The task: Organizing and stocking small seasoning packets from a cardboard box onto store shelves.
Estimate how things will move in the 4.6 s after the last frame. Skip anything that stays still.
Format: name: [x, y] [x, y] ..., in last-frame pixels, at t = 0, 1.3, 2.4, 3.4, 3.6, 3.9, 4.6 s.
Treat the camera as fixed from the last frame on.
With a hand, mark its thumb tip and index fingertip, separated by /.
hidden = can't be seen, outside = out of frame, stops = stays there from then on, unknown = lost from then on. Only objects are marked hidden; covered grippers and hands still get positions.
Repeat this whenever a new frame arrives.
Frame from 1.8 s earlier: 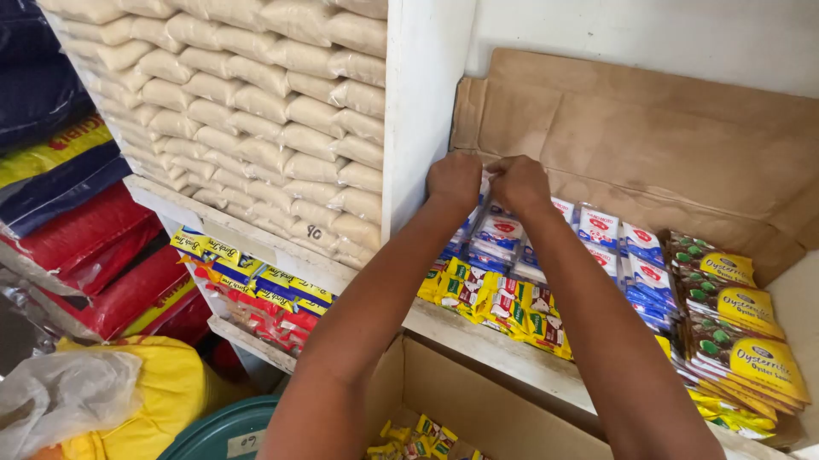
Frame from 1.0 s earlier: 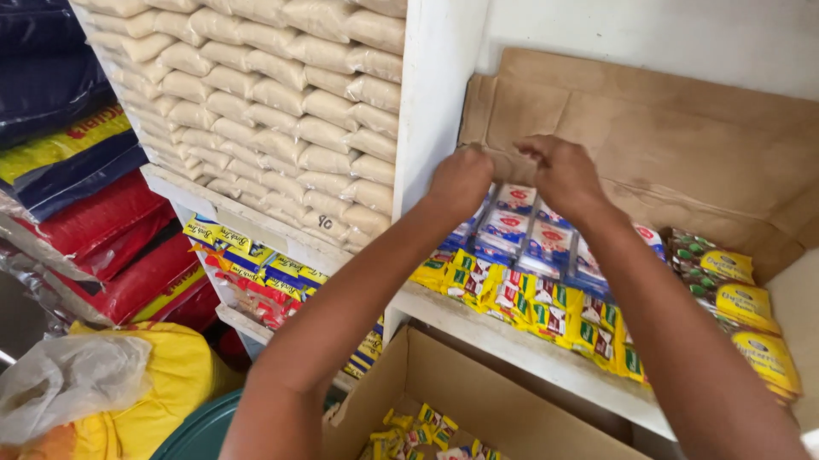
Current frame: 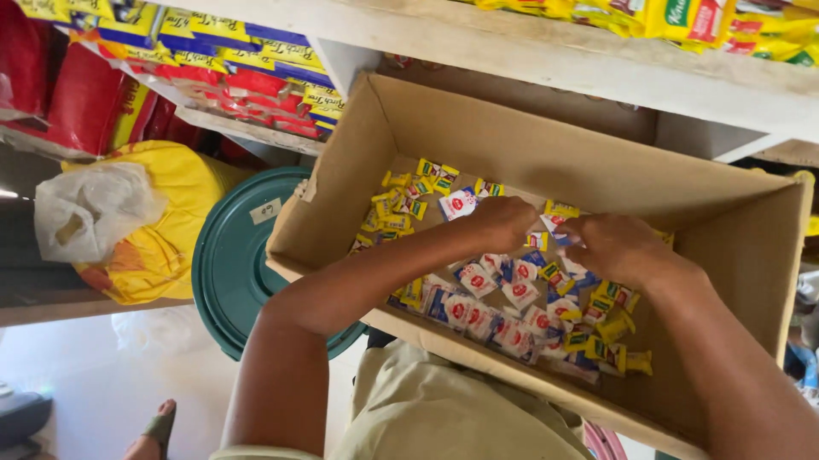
white and blue Ajinomoto sachet strip: [548, 230] [543, 229] [535, 201] [541, 213] [543, 235] [530, 223] [518, 127]
left hand: [519, 233]/[520, 229] [548, 222]/[551, 218] [514, 190]/[506, 166] [552, 246]/[547, 235] [541, 233]/[528, 237] [524, 219]/[520, 214] [490, 124]/[495, 121]
right hand: [563, 254]/[563, 236] [542, 253]/[537, 218] [550, 221]/[552, 207] [548, 201]/[547, 203] [545, 208]/[552, 211] [539, 218]/[540, 222] [549, 126]/[545, 114]

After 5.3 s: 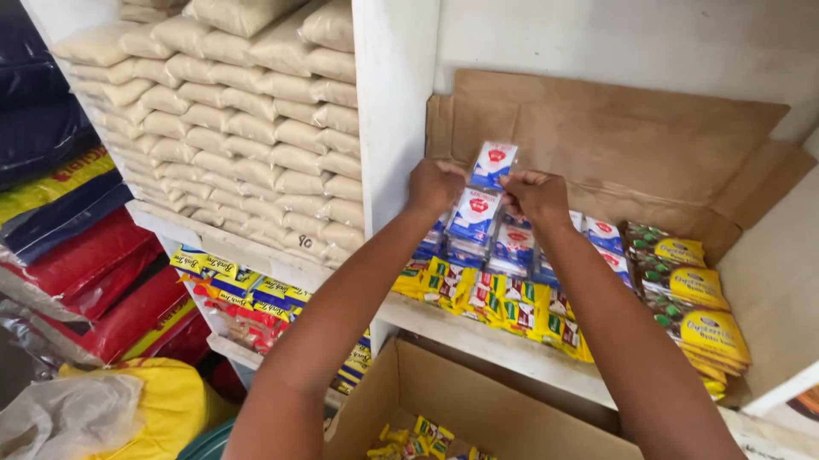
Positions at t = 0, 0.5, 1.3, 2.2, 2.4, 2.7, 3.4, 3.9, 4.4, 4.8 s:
white and blue Ajinomoto sachet strip: [484, 192] [481, 213] [485, 224] stops
left hand: [461, 179]/[466, 181] [459, 193]/[458, 190] [478, 192]/[474, 193] outside outside outside outside outside outside outside
right hand: [503, 178]/[503, 185] [495, 205]/[503, 209] [511, 203]/[511, 197] outside outside outside outside outside stops

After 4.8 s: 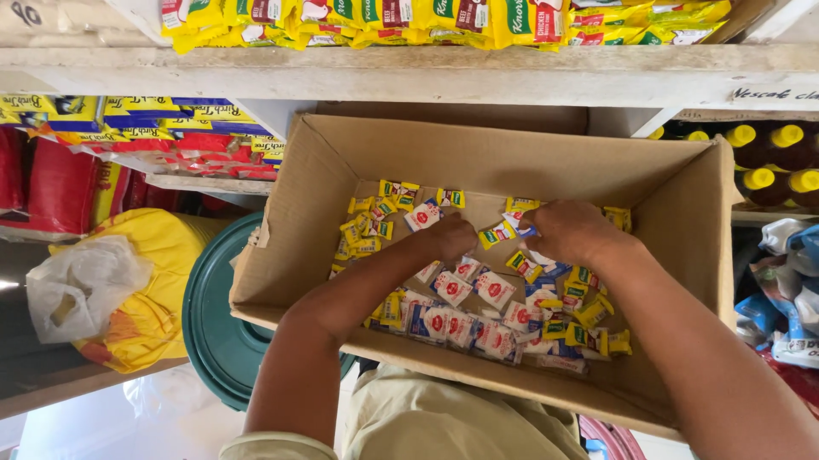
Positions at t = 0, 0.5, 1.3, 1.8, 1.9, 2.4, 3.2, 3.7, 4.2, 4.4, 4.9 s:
white and blue Ajinomoto sachet strip: [481, 280] [488, 276] [476, 205] [468, 198] [468, 195] [467, 196] [456, 6] outside outside outside outside
left hand: [450, 268]/[460, 252] [493, 257]/[492, 254] [439, 157]/[450, 165] [450, 182]/[449, 179] [444, 176]/[443, 174] [432, 157]/[432, 158] [433, 12]/outside outside outside outside outside
right hand: [528, 246]/[524, 233] [526, 246]/[523, 226] [480, 221]/[474, 213] [488, 217]/[487, 196] [488, 220]/[486, 199] [480, 217]/[476, 201] [522, 18]/[529, 10] outside outside outside outside

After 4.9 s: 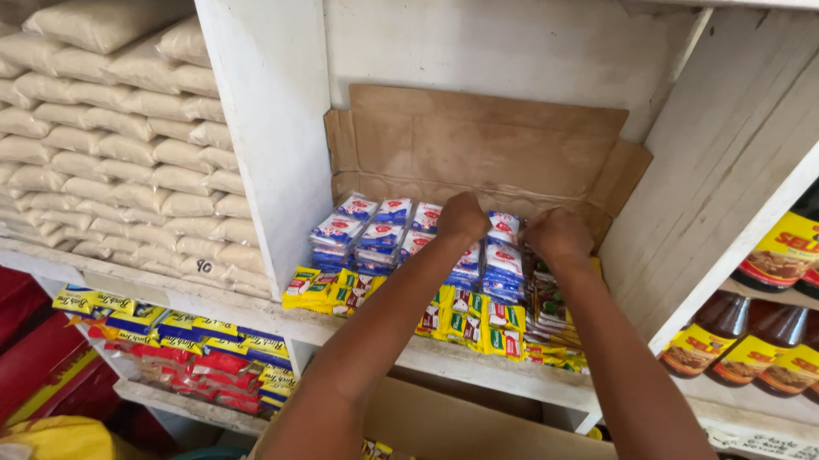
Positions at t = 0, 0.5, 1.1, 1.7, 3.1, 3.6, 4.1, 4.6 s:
white and blue Ajinomoto sachet strip: outside outside outside outside outside [479, 451] [484, 229] [467, 227]
left hand: [483, 226]/[478, 228] [511, 307]/[506, 304] outside outside outside [456, 433]/[456, 428] [462, 217]/[460, 215] [451, 215]/[448, 218]
right hand: [520, 234]/[535, 228] [536, 336]/[543, 327] outside outside outside [502, 448]/[493, 440] [507, 229]/[510, 228] [487, 224]/[497, 228]

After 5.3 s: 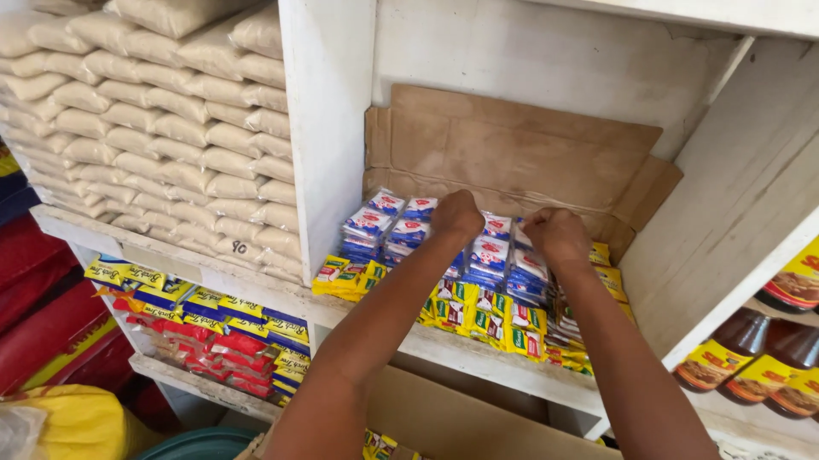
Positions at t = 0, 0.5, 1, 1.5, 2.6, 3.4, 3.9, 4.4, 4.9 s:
white and blue Ajinomoto sachet strip: outside outside outside outside outside outside [476, 408] [472, 220] [454, 225]
left hand: [471, 216]/[468, 209] [495, 240]/[494, 234] outside outside outside outside [458, 405]/[456, 399] [462, 202]/[458, 200] [440, 209]/[427, 202]
right hand: [524, 225]/[530, 223] [551, 285]/[551, 271] outside outside outside outside [505, 414]/[506, 403] [499, 219]/[496, 221] [478, 226]/[479, 231]

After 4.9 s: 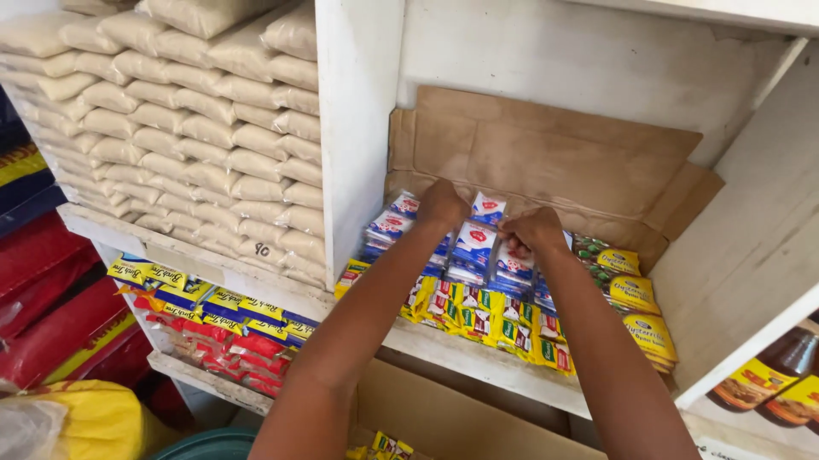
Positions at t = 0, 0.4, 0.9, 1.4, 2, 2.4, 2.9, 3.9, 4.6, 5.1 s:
white and blue Ajinomoto sachet strip: outside outside outside outside outside outside outside outside outside [491, 422]
left hand: [465, 208]/[452, 201] [460, 208]/[459, 204] [474, 197]/[477, 196] [502, 420]/[500, 420] outside outside outside outside/[494, 455] outside [466, 421]/[459, 415]
right hand: [503, 227]/[504, 232] [495, 230]/[500, 237] [524, 227]/[530, 222] [525, 442]/[526, 435] outside outside outside outside outside [506, 430]/[508, 421]

